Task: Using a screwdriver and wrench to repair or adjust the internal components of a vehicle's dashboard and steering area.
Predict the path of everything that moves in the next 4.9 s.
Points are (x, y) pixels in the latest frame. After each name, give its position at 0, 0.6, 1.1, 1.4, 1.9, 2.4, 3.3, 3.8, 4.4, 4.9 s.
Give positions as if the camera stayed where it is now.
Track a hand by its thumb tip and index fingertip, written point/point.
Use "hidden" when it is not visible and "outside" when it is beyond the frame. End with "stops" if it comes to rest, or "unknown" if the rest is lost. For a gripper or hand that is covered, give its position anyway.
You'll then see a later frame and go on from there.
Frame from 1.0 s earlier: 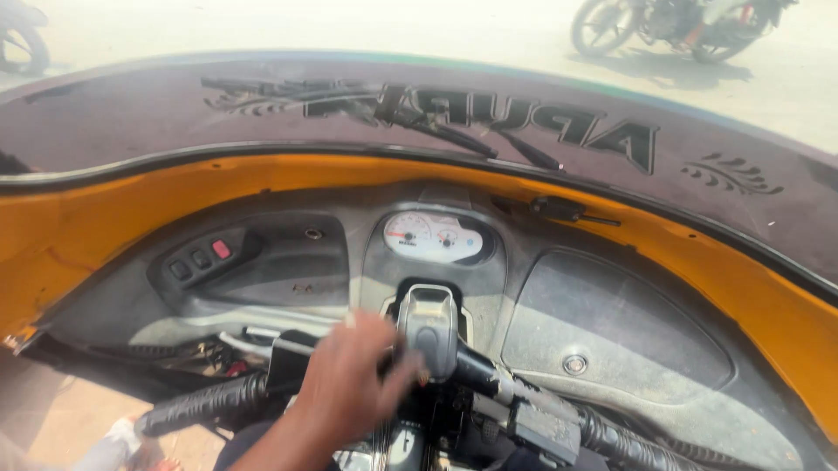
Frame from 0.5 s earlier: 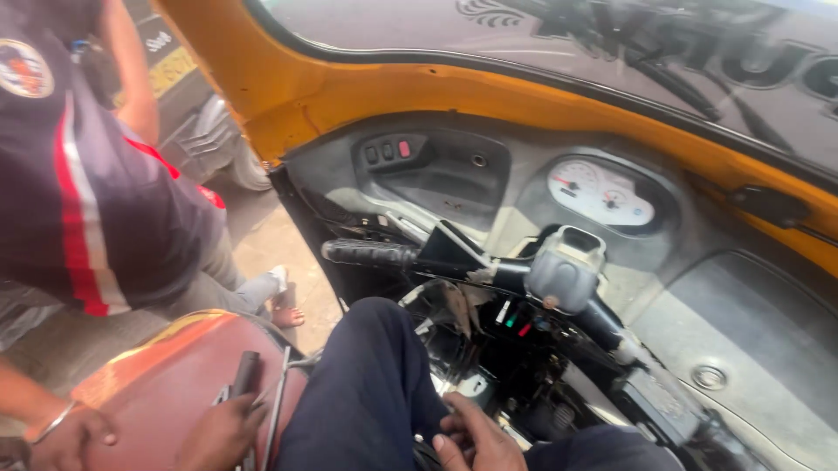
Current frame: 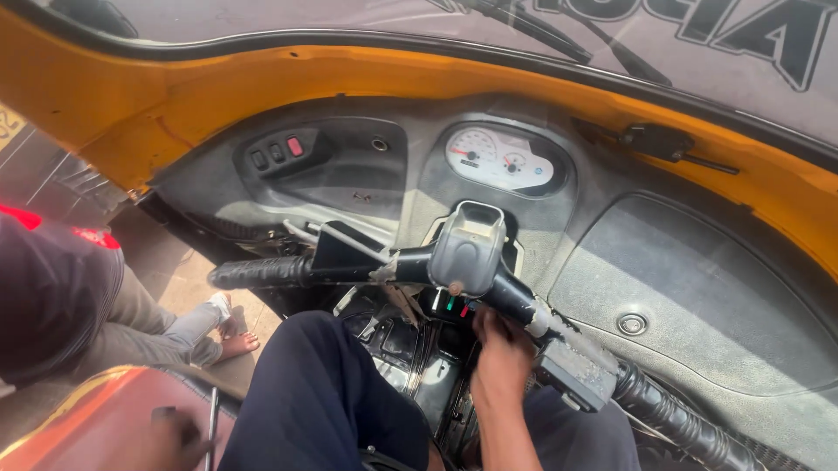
left hand: (214, 455)/(204, 443) (506, 226)/(495, 232) (496, 243)/(486, 255) (507, 241)/(493, 247) (534, 234)/(502, 248) (550, 229)/(513, 238) (551, 218)/(514, 228) (554, 221)/(522, 229) (549, 220)/(512, 230) (548, 220)/(510, 231)
right hand: (488, 315)/(482, 312) (510, 273)/(501, 256) (489, 266)/(486, 243) (481, 265)/(486, 242) (500, 265)/(478, 257) (503, 257)/(491, 241) (534, 258)/(499, 226) (531, 259)/(501, 229) (534, 263)/(497, 229) (538, 262)/(495, 228)

